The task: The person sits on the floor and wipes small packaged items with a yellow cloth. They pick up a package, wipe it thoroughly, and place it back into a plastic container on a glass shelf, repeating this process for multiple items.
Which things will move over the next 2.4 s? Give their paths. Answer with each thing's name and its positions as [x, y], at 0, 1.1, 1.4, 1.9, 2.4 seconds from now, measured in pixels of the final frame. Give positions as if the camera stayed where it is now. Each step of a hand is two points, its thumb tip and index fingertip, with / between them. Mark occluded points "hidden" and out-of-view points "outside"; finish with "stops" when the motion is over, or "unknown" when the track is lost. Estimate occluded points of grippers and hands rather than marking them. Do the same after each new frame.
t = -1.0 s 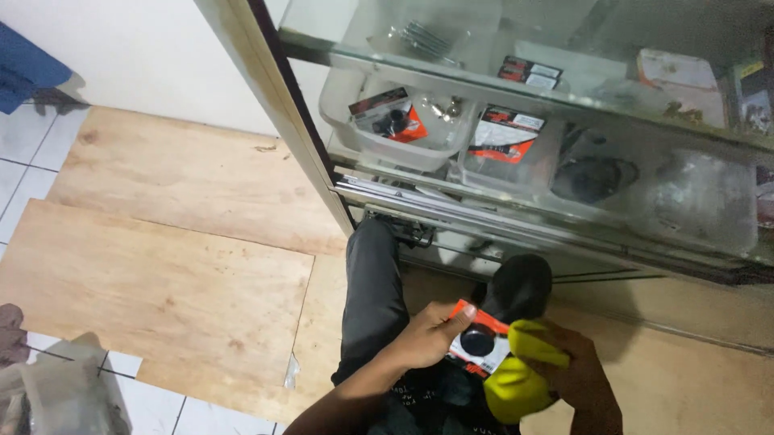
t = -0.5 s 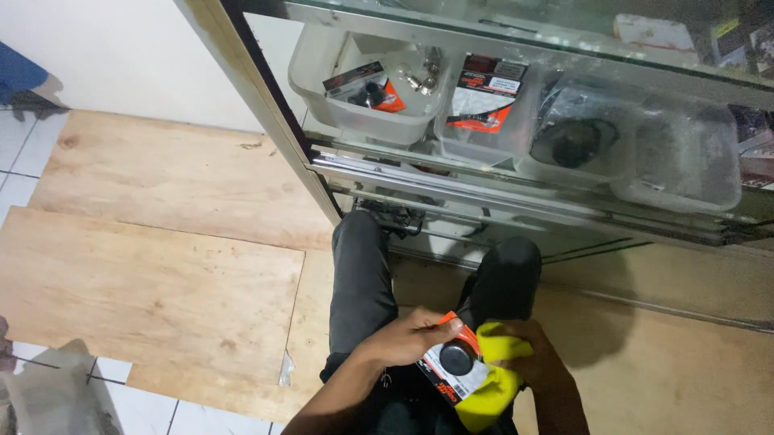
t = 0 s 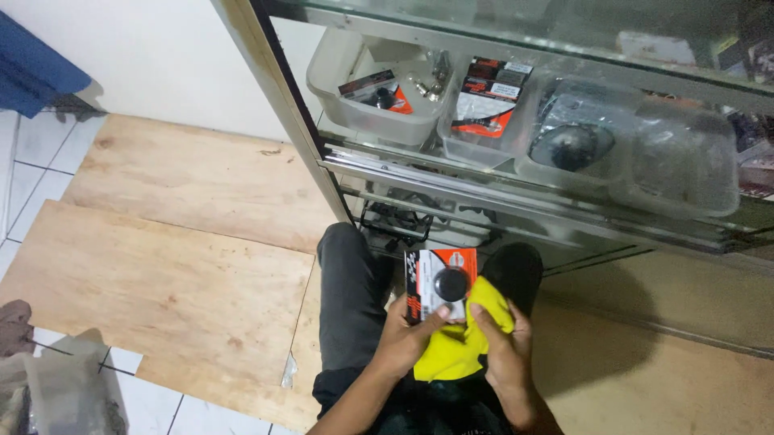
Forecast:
orange and white package with round black part: [440, 285] [456, 248] [454, 243] [454, 231] [433, 240]
yellow cloth: [464, 336] [500, 305] [481, 289] [489, 277] [476, 263]
left hand: [447, 314]/[447, 305] [470, 266]/[471, 247] [468, 257]/[476, 244] [473, 248]/[474, 222] [452, 258]/[451, 237]
right hand: [478, 313]/[480, 297] [504, 302]/[519, 275] [468, 298]/[479, 263] [475, 286]/[479, 255] [462, 273]/[469, 236]

